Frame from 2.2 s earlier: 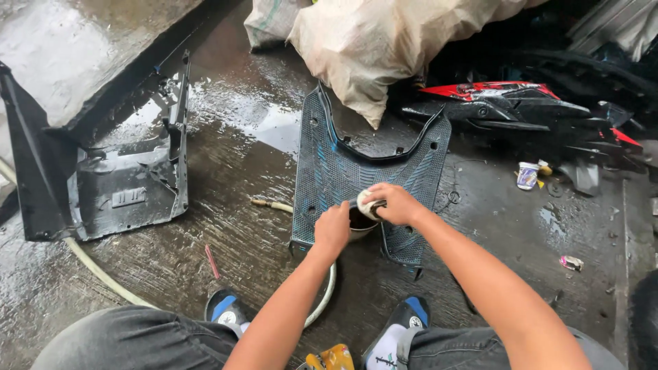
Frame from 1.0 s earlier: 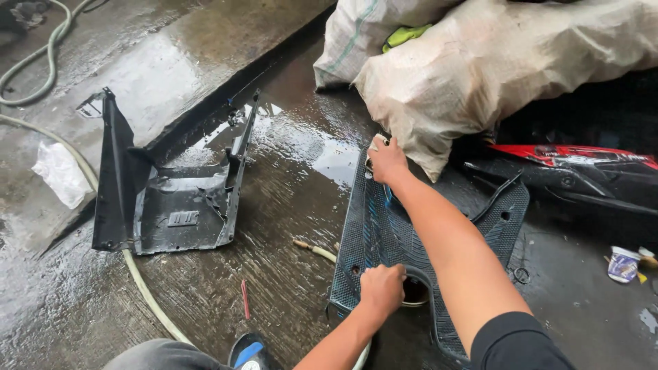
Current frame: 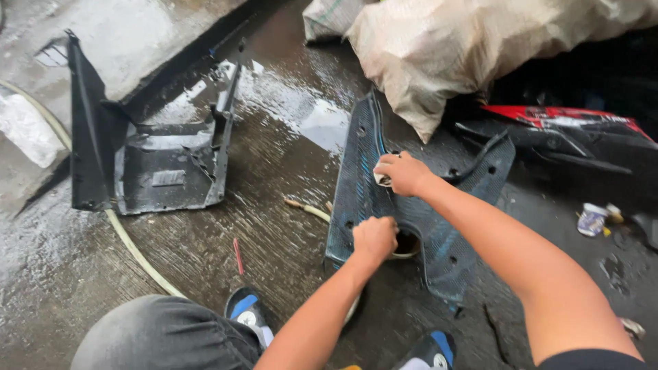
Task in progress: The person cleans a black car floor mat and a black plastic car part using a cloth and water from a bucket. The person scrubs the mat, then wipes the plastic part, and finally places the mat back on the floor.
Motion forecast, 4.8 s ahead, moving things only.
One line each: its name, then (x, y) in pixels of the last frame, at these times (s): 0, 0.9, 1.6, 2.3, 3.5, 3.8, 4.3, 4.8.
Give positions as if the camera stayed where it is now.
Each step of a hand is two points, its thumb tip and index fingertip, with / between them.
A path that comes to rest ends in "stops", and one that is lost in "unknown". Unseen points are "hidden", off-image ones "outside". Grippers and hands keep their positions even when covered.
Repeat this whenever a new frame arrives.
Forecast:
black textured plastic floor panel: (413, 209) (414, 197) (414, 199) (406, 196) (405, 193) (408, 186) (471, 176) (529, 202)
off-white cleaning cloth: (381, 177) (447, 296) (330, 253) (377, 249) (498, 232) (505, 228) (528, 216) (587, 209)
left hand: (391, 232)/(391, 231) (389, 226)/(388, 224) (325, 264)/(320, 242) (325, 256)/(325, 238) (322, 205)/(319, 204) (332, 182)/(330, 178) (395, 158)/(395, 141) (452, 181)/(456, 166)
right hand: (396, 179)/(379, 172) (467, 302)/(446, 305) (352, 262)/(329, 259) (389, 257)/(379, 259) (515, 242)/(494, 212) (524, 237)/(506, 205) (555, 207)/(535, 196) (635, 207)/(603, 192)

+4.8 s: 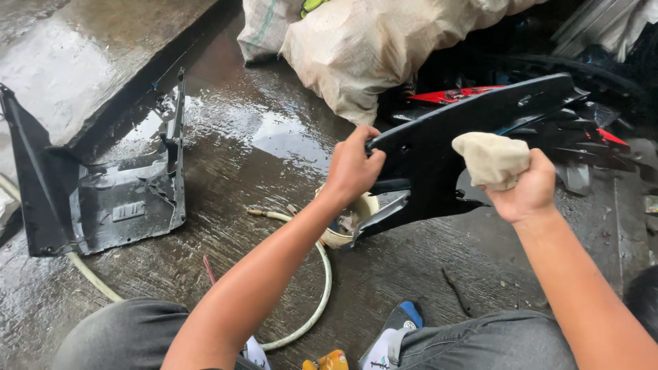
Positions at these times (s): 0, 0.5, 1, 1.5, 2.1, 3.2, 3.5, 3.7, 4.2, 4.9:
black textured plastic floor panel: (437, 159) (435, 145) (370, 167) (415, 148) (431, 141) (430, 163) (421, 153) (434, 154) (405, 178) (403, 162)
off-white cleaning cloth: (490, 159) (488, 155) (397, 169) (455, 150) (390, 157) (318, 192) (323, 188) (350, 179) (415, 161) (531, 117)
left hand: (375, 153)/(377, 141) (325, 168)/(330, 147) (313, 192)/(300, 180) (306, 183)/(281, 169) (324, 201)/(301, 191) (341, 207)/(299, 178) (336, 207)/(300, 173) (318, 201)/(323, 178) (309, 192)/(316, 175) (299, 183)/(303, 163)
right hand: (523, 150)/(498, 142) (549, 140)/(484, 130) (392, 190)/(385, 164) (437, 167)/(452, 135) (379, 178)/(375, 153) (330, 198)/(320, 198) (338, 220)/(307, 195) (357, 207)/(337, 180) (417, 188)/(401, 158) (524, 144)/(523, 106)

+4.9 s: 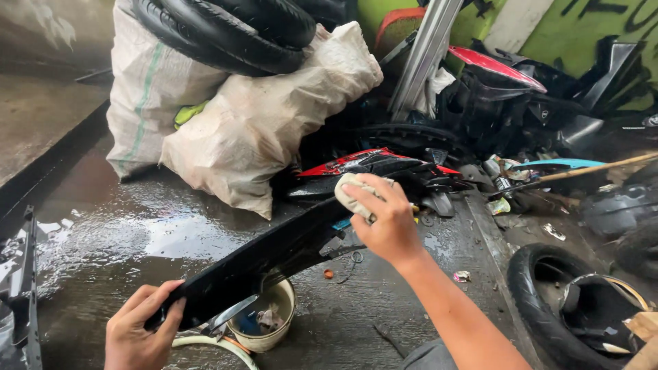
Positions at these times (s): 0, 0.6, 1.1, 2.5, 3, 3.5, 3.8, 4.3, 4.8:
black textured plastic floor panel: (283, 249) (282, 247) (280, 240) (245, 236) (209, 257) (207, 276) (202, 285) (183, 293) (227, 264)
off-white cleaning cloth: (355, 193) (396, 172) (454, 169) (415, 161) (368, 182) (333, 213) (301, 243) (358, 211) (331, 206)
left hand: (180, 308)/(182, 285) (181, 305)/(181, 284) (174, 302)/(173, 281) (214, 215)/(204, 219) (124, 270)/(139, 273) (132, 310)/(142, 310) (126, 311)/(140, 314) (56, 324)/(82, 335) (104, 302)/(127, 318)
right hand: (359, 213)/(345, 188) (396, 183)/(399, 157) (470, 167)/(461, 160) (412, 162)/(423, 145) (369, 194)/(363, 172) (341, 226)/(329, 209) (310, 252)/(292, 238) (360, 211)/(356, 199) (338, 206)/(313, 192)

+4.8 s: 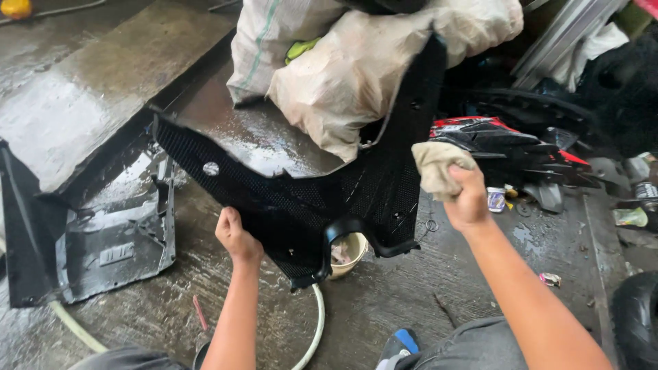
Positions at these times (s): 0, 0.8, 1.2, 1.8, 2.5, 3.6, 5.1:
black textured plastic floor panel: (324, 200) (331, 183) (327, 208) (383, 200) (378, 204) (368, 217) (336, 206)
off-white cleaning cloth: (440, 168) (384, 171) (361, 205) (258, 210) (269, 191) (280, 205) (384, 191)
left hand: (226, 205)/(240, 222) (277, 248)/(282, 252) (229, 209)/(203, 175) (253, 201)/(251, 199) (260, 210)/(261, 201) (241, 204)/(245, 206) (236, 202)/(235, 198)
right hand: (448, 169)/(423, 149) (383, 164)/(386, 155) (363, 201)/(360, 191) (271, 227)/(251, 204) (270, 194)/(257, 174) (277, 210)/(263, 191) (388, 206)/(377, 178)

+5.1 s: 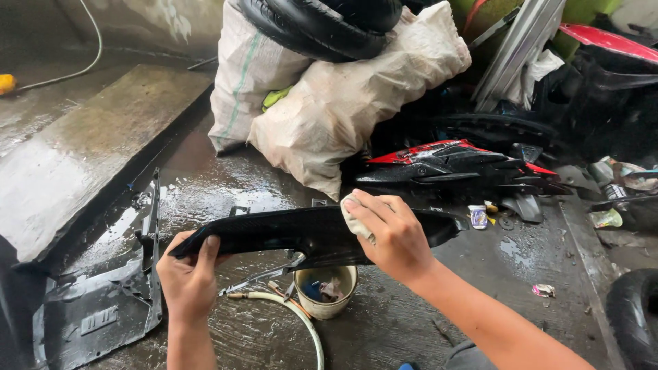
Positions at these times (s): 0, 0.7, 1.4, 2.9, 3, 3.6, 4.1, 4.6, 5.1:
black textured plastic floor panel: (314, 234) (326, 232) (332, 231) (317, 230) (317, 231) (310, 231) (325, 253) (311, 245) (292, 253)
off-white cleaning cloth: (356, 216) (360, 208) (433, 218) (442, 204) (439, 203) (446, 197) (362, 279) (352, 280) (339, 272)
left hand: (215, 239)/(214, 235) (312, 205)/(326, 197) (316, 203)/(328, 200) (305, 194)/(313, 199) (304, 195)/(312, 200) (298, 203)/(307, 202) (285, 221)/(292, 221) (282, 244)/(237, 208) (245, 251)/(223, 216)
right hand: (361, 229)/(347, 203) (361, 216)/(351, 196) (437, 228)/(426, 207) (431, 195)/(439, 206) (430, 193)/(432, 199) (441, 192)/(448, 186) (355, 300)/(353, 253) (342, 297)/(340, 267) (329, 287)/(323, 252)

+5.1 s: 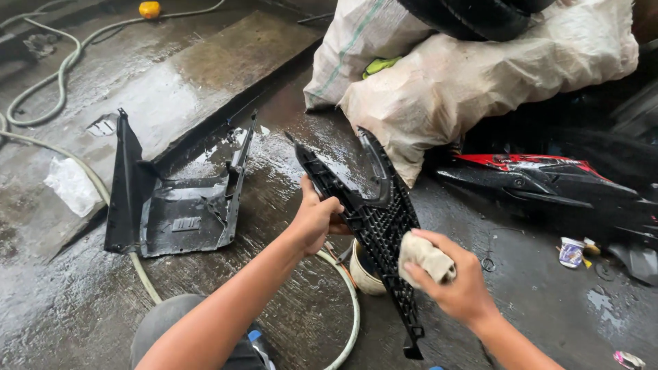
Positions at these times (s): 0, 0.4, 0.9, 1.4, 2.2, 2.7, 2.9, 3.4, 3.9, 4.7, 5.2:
black textured plastic floor panel: (380, 226) (383, 220) (378, 218) (378, 227) (385, 219) (391, 219) (397, 213) (395, 217) (388, 224) (383, 220) (377, 222)
off-white cleaning cloth: (425, 259) (382, 247) (383, 237) (373, 194) (353, 157) (373, 175) (396, 153) (394, 148) (370, 181) (368, 195) (389, 205)
left hand: (336, 210)/(322, 173) (357, 229)/(344, 189) (348, 226)/(338, 187) (356, 227)/(349, 184) (351, 226)/(346, 167) (350, 228)/(345, 167) (346, 225)/(345, 165) (339, 215)/(334, 161) (337, 215)/(333, 160) (330, 208)/(318, 154) (327, 208)/(312, 154)
right hand: (410, 270)/(413, 235) (373, 250)/(364, 228) (377, 247)/(365, 226) (349, 195)/(361, 168) (350, 158)/(337, 136) (367, 185)/(356, 179) (380, 155)/(385, 134) (389, 147)/(392, 126) (364, 173)/(350, 163) (367, 196)/(350, 176) (390, 214)/(380, 193)

